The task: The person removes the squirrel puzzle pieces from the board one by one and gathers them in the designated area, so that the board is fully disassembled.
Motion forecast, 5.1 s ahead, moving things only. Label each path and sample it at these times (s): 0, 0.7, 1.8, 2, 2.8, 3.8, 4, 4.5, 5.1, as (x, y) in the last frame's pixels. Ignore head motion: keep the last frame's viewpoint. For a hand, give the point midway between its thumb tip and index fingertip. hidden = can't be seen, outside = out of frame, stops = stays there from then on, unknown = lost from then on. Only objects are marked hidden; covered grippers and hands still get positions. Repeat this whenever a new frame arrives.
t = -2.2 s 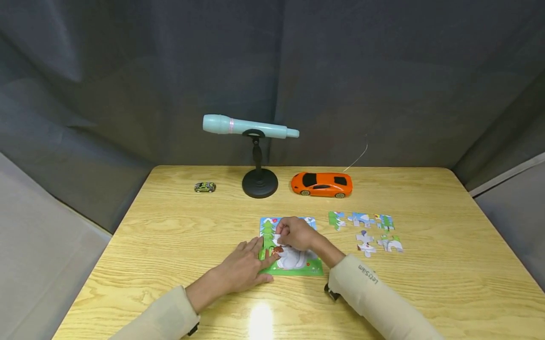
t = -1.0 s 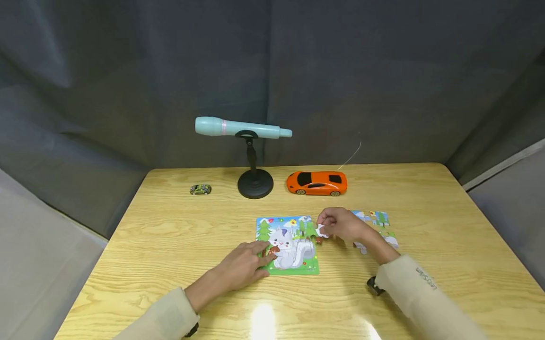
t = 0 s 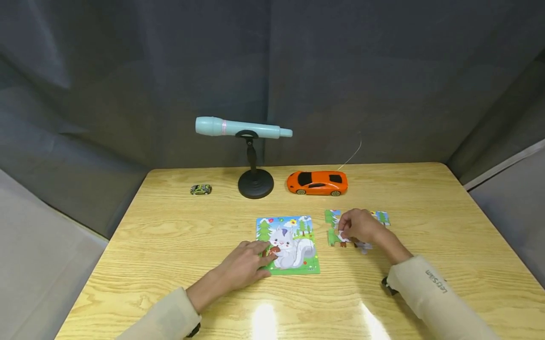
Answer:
corner puzzle piece with grass and squirrel tail: (309, 263) (309, 263) (308, 263) (308, 263) (304, 259) (349, 248) (366, 250) (393, 260) (398, 263)
right hand: (347, 232) (332, 231) (310, 249) (310, 249) (312, 243) (355, 234) (369, 236) (393, 245) (398, 247)

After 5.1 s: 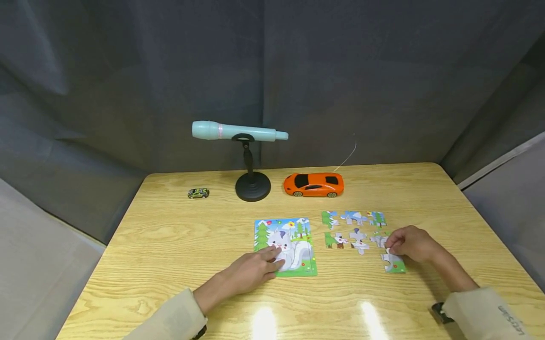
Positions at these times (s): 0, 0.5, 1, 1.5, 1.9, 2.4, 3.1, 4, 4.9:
edge puzzle piece with white squirrel body: (289, 265) (289, 265) (289, 265) (289, 265) (289, 265) (285, 265) (290, 261) (346, 257) (363, 268)
left hand: (289, 265) (289, 265) (286, 266) (276, 267) stops
right hand: (394, 247) (381, 242) (336, 238) (303, 248) (295, 254) (292, 254) (301, 250) (354, 245) (372, 255)

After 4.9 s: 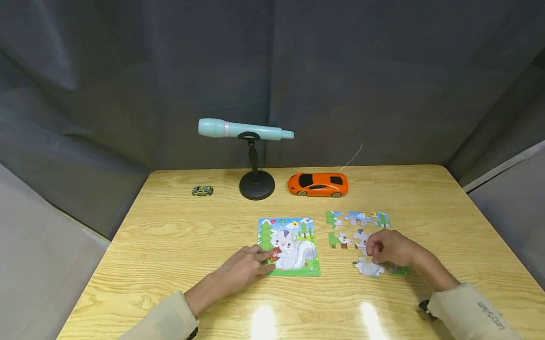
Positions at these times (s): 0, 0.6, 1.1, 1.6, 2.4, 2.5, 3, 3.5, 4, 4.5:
corner puzzle piece with grass and acorn: (272, 261) (272, 261) (272, 261) (272, 261) (269, 262) (269, 261) (272, 258) (297, 252) (327, 255) (339, 261)
right hand: (376, 256) (359, 244) (317, 239) (286, 245) (278, 251) (279, 250) (285, 242) (305, 237) (333, 240) (345, 246)

